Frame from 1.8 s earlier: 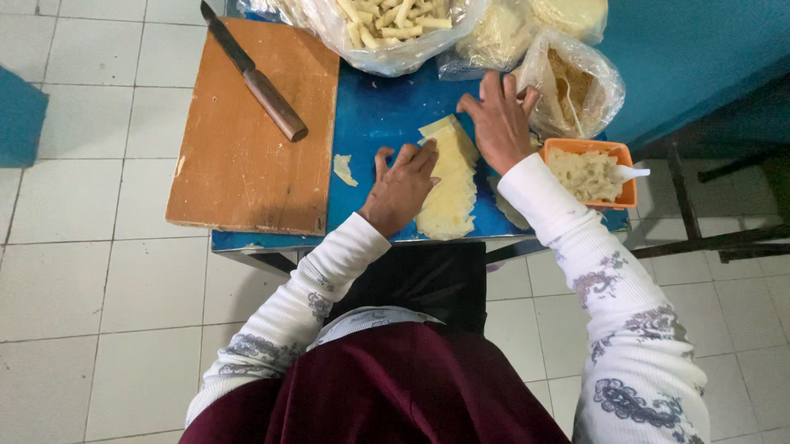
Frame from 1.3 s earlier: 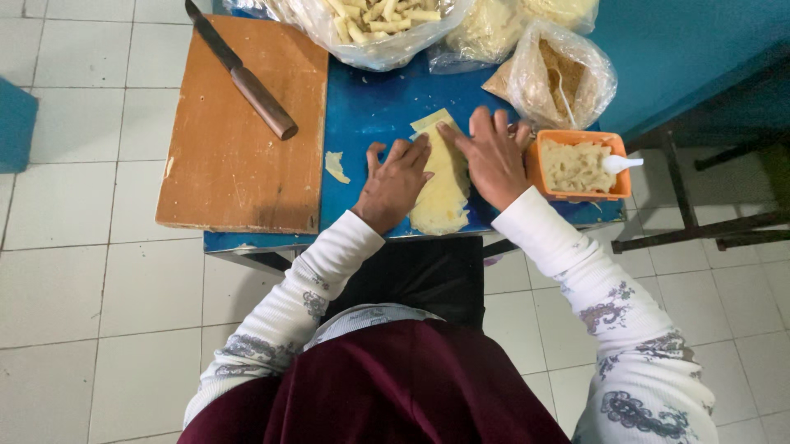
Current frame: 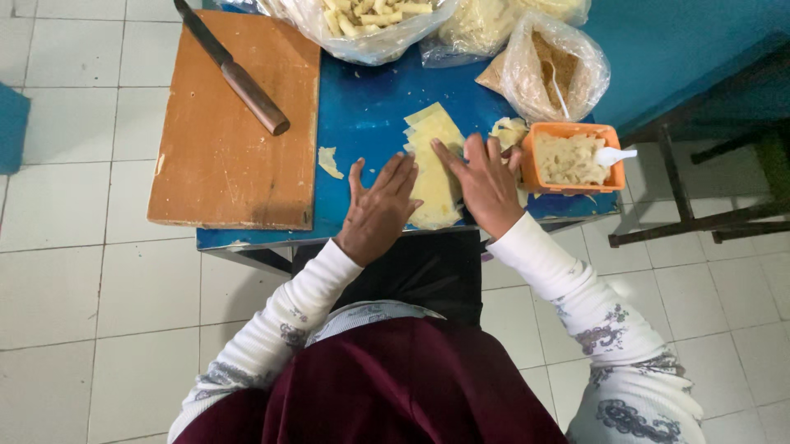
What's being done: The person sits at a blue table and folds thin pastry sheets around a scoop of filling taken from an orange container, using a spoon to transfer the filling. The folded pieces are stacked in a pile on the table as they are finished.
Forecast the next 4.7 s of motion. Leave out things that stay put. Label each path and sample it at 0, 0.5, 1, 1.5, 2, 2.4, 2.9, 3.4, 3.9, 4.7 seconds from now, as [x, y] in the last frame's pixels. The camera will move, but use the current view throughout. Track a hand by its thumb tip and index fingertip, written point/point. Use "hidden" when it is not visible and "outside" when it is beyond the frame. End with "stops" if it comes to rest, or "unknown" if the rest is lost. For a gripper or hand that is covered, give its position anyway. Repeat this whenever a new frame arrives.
white plastic spoon for brown filling: [557, 90] [557, 90] [557, 90] [556, 86] [570, 81] [561, 90] [573, 92] [457, 210] [454, 218] [567, 99]
left hand: [419, 203]/[415, 166] [417, 208]/[414, 168] [413, 209]/[413, 170] [411, 219]/[398, 202] [412, 216]/[406, 215] [410, 213]/[408, 214] [409, 221]/[411, 193] [407, 213]/[405, 187] [417, 213]/[413, 187] [418, 212]/[417, 196]
right hand: [466, 166]/[437, 142] [481, 152]/[453, 129] [493, 218]/[450, 187] [559, 98]/[568, 85] [584, 85]/[579, 77] [576, 93]/[574, 87] [603, 108]/[598, 98] [492, 219]/[485, 211] [499, 233]/[487, 222] [514, 162]/[499, 153]

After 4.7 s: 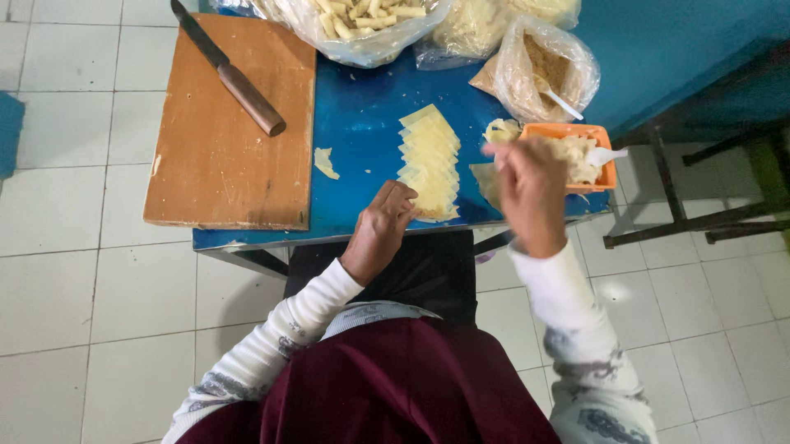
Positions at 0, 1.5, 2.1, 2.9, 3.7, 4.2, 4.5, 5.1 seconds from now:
thin pastry wrapper: [433, 208] [426, 209] [427, 212] [424, 207] [427, 199] [426, 182] [432, 185] hidden
left hand: [414, 213]/[413, 197] [414, 204]/[417, 203] [419, 211]/[418, 207] [419, 217]/[417, 199] [422, 196]/[417, 190] [422, 237]/[426, 209] stops
right hand: [508, 163]/[493, 154] [437, 214]/[430, 206] [433, 220]/[438, 212] [428, 209]/[428, 201] [446, 212]/[434, 196] [451, 190]/[430, 163] [437, 190]/[432, 182] [562, 20]/[554, 19]

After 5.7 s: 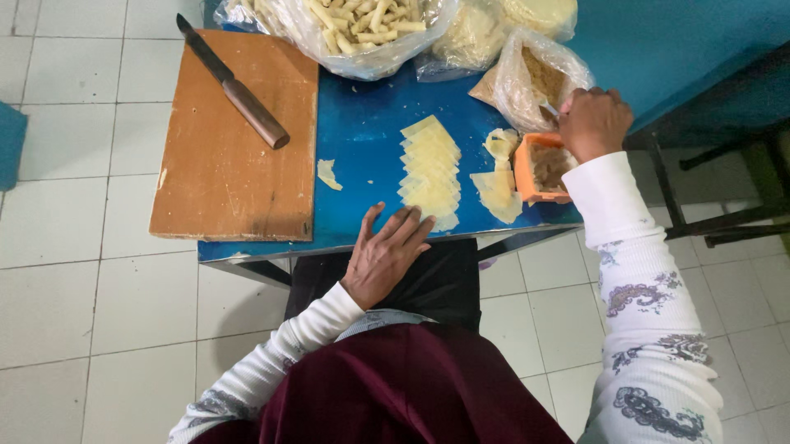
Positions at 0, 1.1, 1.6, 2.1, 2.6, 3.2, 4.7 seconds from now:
white plastic spoon for brown filling: [552, 116] [546, 121] [450, 216] [448, 219] [558, 101] [539, 101] [539, 101]
left hand: [426, 248]/[430, 216] [411, 221]/[398, 206] [406, 219]/[397, 213] [405, 215]/[405, 215] [419, 220]/[413, 202] [418, 224]/[420, 202] [422, 204]/[423, 203]
right hand: [559, 110]/[561, 107] [562, 129]/[557, 121] [470, 223]/[470, 220] [471, 229]/[466, 221] [571, 110]/[569, 112] [463, 233]/[463, 225] [438, 209]/[433, 202]

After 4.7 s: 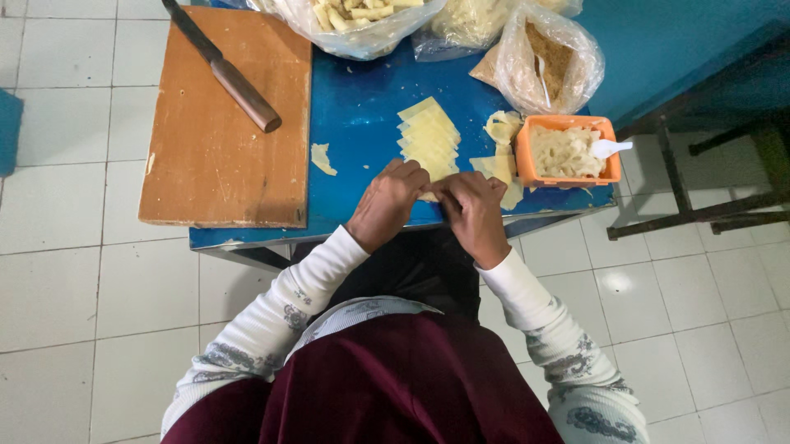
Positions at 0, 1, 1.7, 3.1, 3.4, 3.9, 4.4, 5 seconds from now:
white plastic spoon for brown filling: [542, 81] [542, 81] [542, 81] [542, 81] [544, 82] [547, 84] [560, 93] [570, 92]
thin pastry wrapper: [430, 194] [427, 197] [420, 194] [427, 173] [441, 32] [404, 3] stops
left hand: [421, 190]/[422, 189] [420, 189]/[418, 191] [398, 229]/[418, 199] [426, 237]/[430, 201] [426, 238]/[438, 203] [418, 215]/[419, 199] [413, 199]/[399, 183] [410, 193]/[407, 187]
right hand: [437, 195]/[432, 187] [433, 201]/[435, 196] [443, 218]/[430, 192] [431, 176]/[426, 169] [474, 31]/[458, 14] [546, 82]/[558, 82] [577, 98]/[572, 93] [589, 104]/[581, 93]

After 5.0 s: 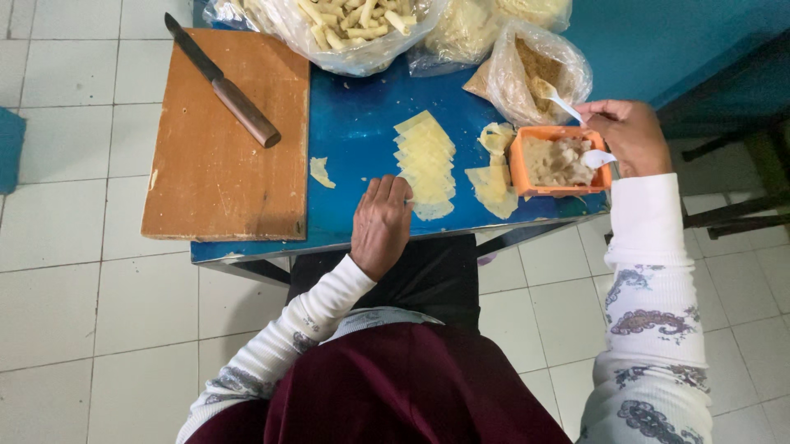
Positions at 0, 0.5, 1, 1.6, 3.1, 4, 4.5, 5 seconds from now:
white plastic spoon for brown filling: [562, 104] [485, 174] [449, 203] [447, 204] [458, 205] [562, 111] [547, 110] [547, 110]
left hand: [408, 204]/[404, 198] [403, 199]/[401, 184] [408, 197]/[406, 182] [410, 195]/[408, 182] [415, 198]/[409, 183] [419, 214]/[417, 188] [420, 221]/[418, 190] [422, 222]/[419, 192]
right hand: [580, 114]/[573, 104] [518, 189]/[504, 183] [485, 217]/[474, 206] [488, 214]/[475, 203] [493, 211]/[488, 206] [593, 135]/[586, 130] [464, 203]/[464, 190] [451, 209]/[458, 200]

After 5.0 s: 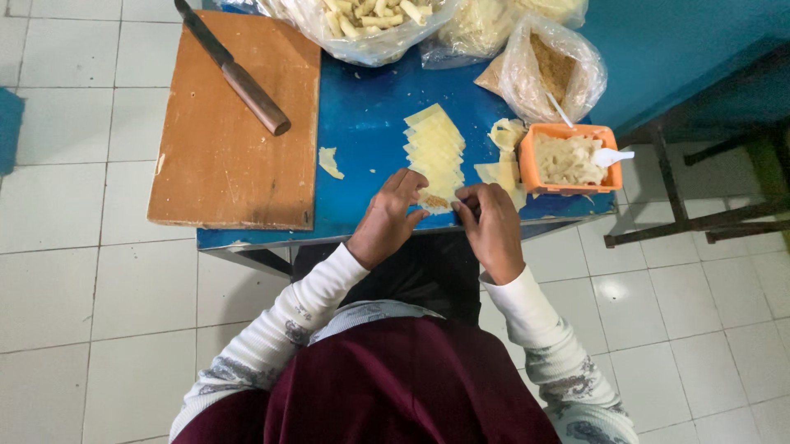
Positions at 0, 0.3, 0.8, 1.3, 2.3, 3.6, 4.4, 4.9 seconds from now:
thin pastry wrapper: [436, 201] [437, 202] [430, 201] [433, 194] [427, 208] [431, 181] [413, 11] hidden
left hand: [427, 216]/[426, 186] [429, 219]/[437, 185] [429, 218]/[426, 188] [424, 191]/[422, 190] [421, 209]/[419, 204] [401, 236]/[420, 209] [416, 238]/[429, 210] [423, 240]/[432, 211]
right hand: [456, 204]/[464, 195] [460, 200]/[462, 195] [446, 209]/[440, 198] [444, 190]/[444, 184] [437, 212]/[436, 207] [444, 201]/[426, 171] [468, 25]/outside [557, 109]/[566, 107]

